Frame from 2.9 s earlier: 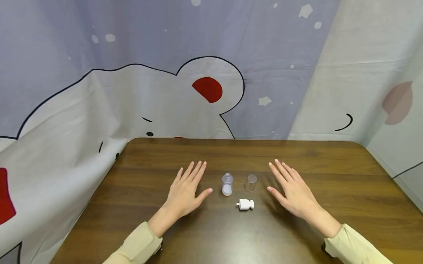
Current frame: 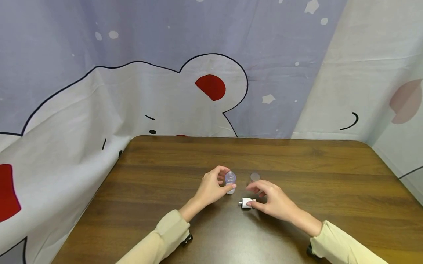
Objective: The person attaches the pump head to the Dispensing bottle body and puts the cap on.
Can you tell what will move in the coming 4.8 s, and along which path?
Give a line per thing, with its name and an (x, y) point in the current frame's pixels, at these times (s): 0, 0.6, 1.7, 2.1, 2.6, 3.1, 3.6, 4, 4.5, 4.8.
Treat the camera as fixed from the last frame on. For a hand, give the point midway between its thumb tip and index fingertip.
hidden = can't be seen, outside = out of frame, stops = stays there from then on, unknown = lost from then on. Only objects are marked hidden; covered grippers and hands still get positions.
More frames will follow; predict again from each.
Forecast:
white pump head: (248, 203) (248, 203) (248, 203) (248, 203) (248, 203) (248, 203) (249, 202) (248, 200) (248, 194) (248, 193)

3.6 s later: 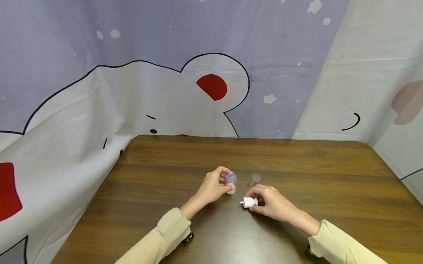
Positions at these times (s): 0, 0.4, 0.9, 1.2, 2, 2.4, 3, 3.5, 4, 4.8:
white pump head: (250, 202) (249, 200) (249, 194) (249, 193) (246, 187) (246, 184) (243, 178) (240, 174) (239, 174) (237, 172)
right hand: (247, 202) (246, 200) (246, 195) (246, 193) (245, 188) (244, 185) (241, 179) (238, 175) (237, 174) (236, 171)

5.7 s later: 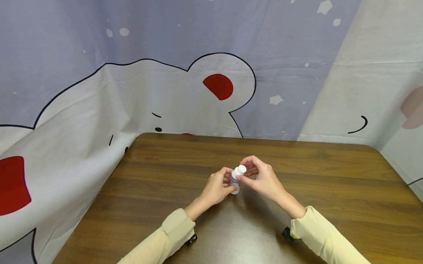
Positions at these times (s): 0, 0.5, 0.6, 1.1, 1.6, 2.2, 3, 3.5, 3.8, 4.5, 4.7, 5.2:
right hand: (239, 170) (237, 170) (237, 170) (235, 170) (235, 170) (235, 171) (232, 170) (230, 170) (232, 169) stops

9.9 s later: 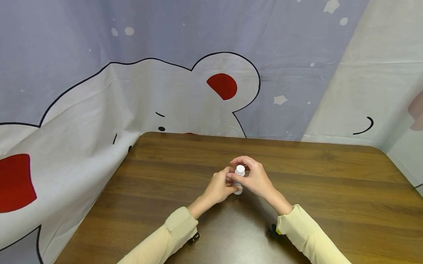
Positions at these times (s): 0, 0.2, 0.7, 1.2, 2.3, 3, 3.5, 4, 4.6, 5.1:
right hand: (230, 169) (233, 168) (238, 170) (238, 171) (234, 170) (231, 169) (235, 170) (236, 171) stops

